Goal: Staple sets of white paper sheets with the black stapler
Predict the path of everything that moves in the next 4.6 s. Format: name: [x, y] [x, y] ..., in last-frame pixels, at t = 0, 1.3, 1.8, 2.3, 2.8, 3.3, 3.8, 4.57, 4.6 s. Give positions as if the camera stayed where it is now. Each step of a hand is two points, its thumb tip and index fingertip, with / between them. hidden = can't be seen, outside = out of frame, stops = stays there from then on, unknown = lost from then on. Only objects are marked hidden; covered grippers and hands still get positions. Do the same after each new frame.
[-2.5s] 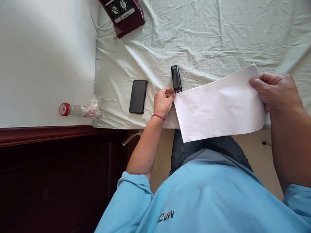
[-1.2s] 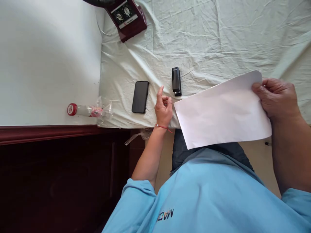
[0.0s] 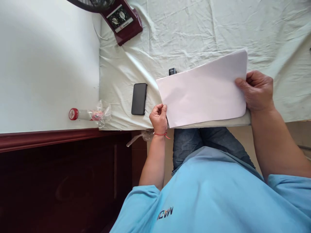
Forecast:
stack of white paper sheets: [204, 93] [207, 86] [209, 83] [210, 83] [210, 81] [210, 78] [213, 75] stops
left hand: [166, 104]/[164, 105] [174, 111]/[170, 111] [177, 112]/[171, 113] [170, 106]/[166, 118] [169, 105]/[164, 117] [177, 110]/[176, 109] [179, 115]/[174, 117] [173, 109]/[171, 114] [174, 109]/[172, 114]
right hand: [235, 82]/[239, 83] [245, 73]/[249, 83] [249, 70]/[254, 84] [249, 71]/[255, 84] [250, 71]/[254, 84] [252, 70]/[257, 83] [256, 68]/[262, 83] [256, 67]/[253, 80] [257, 67]/[253, 80]

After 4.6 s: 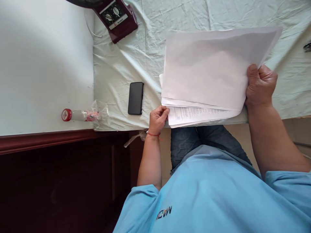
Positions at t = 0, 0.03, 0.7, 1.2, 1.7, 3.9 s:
stack of white paper sheets: [209, 73] [209, 73] [204, 85] [202, 90] [208, 76] [205, 92]
left hand: [171, 108]/[169, 113] [172, 108]/[170, 113] [170, 106]/[169, 106] [169, 100]/[171, 100] [155, 99]/[156, 94] [165, 98]/[170, 103]
right hand: [253, 65]/[250, 78] [253, 65]/[249, 78] [238, 76]/[238, 77] [226, 83]/[226, 82] [236, 77]/[239, 69] [239, 67]/[235, 74]

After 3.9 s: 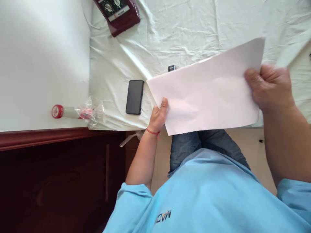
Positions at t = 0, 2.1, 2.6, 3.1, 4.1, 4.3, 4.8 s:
stack of white paper sheets: [209, 95] [222, 114] [215, 97] [203, 95] [208, 90] [208, 87] [210, 86]
left hand: [166, 99]/[171, 104] [171, 98]/[169, 87] [168, 109]/[166, 112] [166, 106]/[164, 107] [168, 106]/[163, 116] [170, 109]/[166, 115] [172, 110]/[166, 116]
right hand: [247, 71]/[241, 78] [248, 93]/[248, 95] [246, 79]/[242, 79] unknown

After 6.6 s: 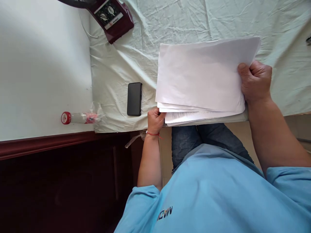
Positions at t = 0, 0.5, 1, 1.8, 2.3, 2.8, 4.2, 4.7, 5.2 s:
stack of white paper sheets: [204, 80] [203, 80] [202, 85] [195, 57] [208, 86] [206, 94] [217, 109] stops
left hand: [169, 108]/[166, 115] [167, 109]/[167, 110] [158, 103]/[164, 108] [158, 97]/[153, 92] [166, 105]/[164, 97] [157, 98]/[161, 98] [171, 102]/[173, 103] stops
right hand: [239, 65]/[237, 74] [238, 67]/[235, 70] [232, 74]/[231, 71] [249, 59]/[247, 46] [232, 77]/[238, 63] [228, 73]/[230, 67] [229, 92]/[233, 97] [232, 85]/[230, 87] [231, 83]/[228, 87]

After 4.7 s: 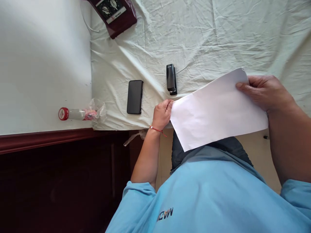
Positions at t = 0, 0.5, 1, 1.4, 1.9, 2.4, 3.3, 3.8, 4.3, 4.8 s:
stack of white paper sheets: [219, 112] [219, 112] [217, 108] [219, 106] [219, 107] [222, 109] [197, 94] [197, 93] [198, 93] [198, 91]
left hand: [173, 102]/[175, 105] [173, 103]/[175, 105] [168, 95]/[167, 92] [168, 90]/[166, 87] [165, 97]/[170, 85] [171, 98]/[167, 85] [159, 106]/[162, 111] [159, 106]/[160, 114] [158, 106]/[159, 116] [159, 106]/[161, 113]
right hand: [236, 86]/[233, 89] [235, 85]/[231, 89] [238, 84]/[234, 85] [242, 83]/[238, 85] [243, 83]/[239, 85] [248, 83]/[245, 86] [229, 83]/[238, 89] [233, 78]/[243, 92] [233, 78]/[240, 91] [232, 76]/[241, 89]

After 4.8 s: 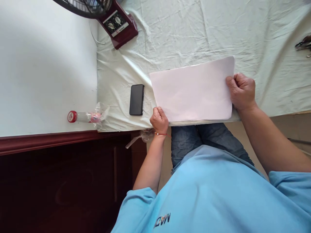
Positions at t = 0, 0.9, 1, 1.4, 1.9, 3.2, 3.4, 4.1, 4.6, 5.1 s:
stack of white paper sheets: [194, 91] [194, 91] [194, 92] [193, 91] [193, 91] [203, 100] [209, 94] [208, 93] [209, 91] [211, 91]
left hand: [159, 107]/[161, 113] [160, 107]/[163, 110] [160, 107]/[163, 111] [158, 108]/[162, 110] [158, 109]/[161, 112] [169, 108]/[163, 119] [173, 108]/[170, 112] [173, 106]/[165, 117] stops

